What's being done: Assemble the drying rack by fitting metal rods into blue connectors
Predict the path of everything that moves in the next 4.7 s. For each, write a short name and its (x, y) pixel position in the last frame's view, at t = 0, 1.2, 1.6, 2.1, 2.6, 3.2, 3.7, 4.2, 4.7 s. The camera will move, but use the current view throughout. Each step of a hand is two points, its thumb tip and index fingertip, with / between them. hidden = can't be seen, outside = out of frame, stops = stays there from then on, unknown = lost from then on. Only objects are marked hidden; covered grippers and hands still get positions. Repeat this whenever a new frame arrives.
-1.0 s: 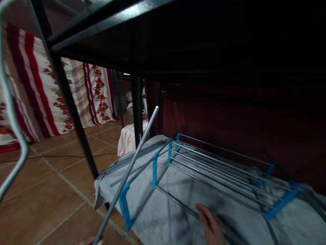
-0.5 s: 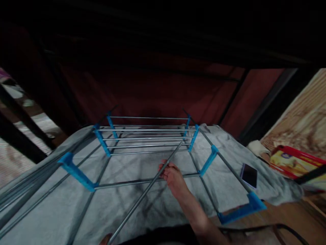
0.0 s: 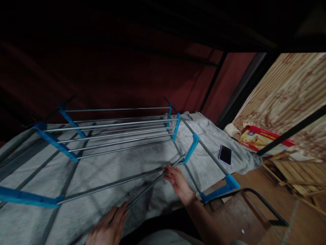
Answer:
silver metal rod: (139, 197) (135, 186) (136, 184) (134, 180) (129, 181) stops
right hand: (169, 167)/(169, 169) (163, 182)/(159, 182) (151, 179)/(150, 179) (140, 180)/(135, 177) (140, 180)/(135, 177) (141, 180)/(134, 178) (120, 188)/(113, 181) (89, 194)/(73, 196) (87, 194)/(71, 196)

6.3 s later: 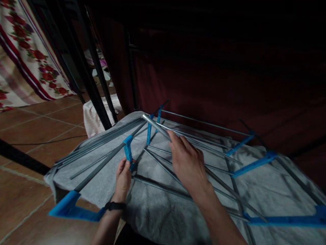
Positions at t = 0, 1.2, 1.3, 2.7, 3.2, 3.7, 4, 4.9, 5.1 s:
silver metal rod: (196, 158) (213, 188) stops
right hand: (170, 150)/(163, 135) (174, 183)/(176, 165) (176, 179)/(175, 165) (216, 155)/(213, 152) (247, 167)/(247, 162) (246, 165)/(243, 162) (245, 163)/(243, 160) (241, 163)/(238, 158) (239, 162)/(237, 158)

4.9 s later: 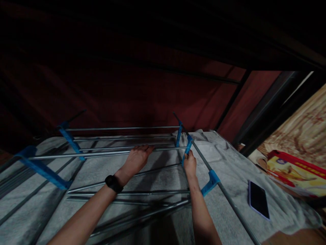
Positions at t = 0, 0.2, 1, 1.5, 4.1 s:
metal drying rack frame with blue connectors: (130, 167) (130, 169) (125, 171) (128, 178) (108, 195)
left hand: (146, 153)/(154, 149) (145, 154)/(153, 150) (149, 157)/(155, 152) (130, 180)/(133, 167) outside
right hand: (187, 156)/(185, 152) (186, 156)/(184, 152) (182, 199)/(178, 185) outside (172, 209)/(170, 198)

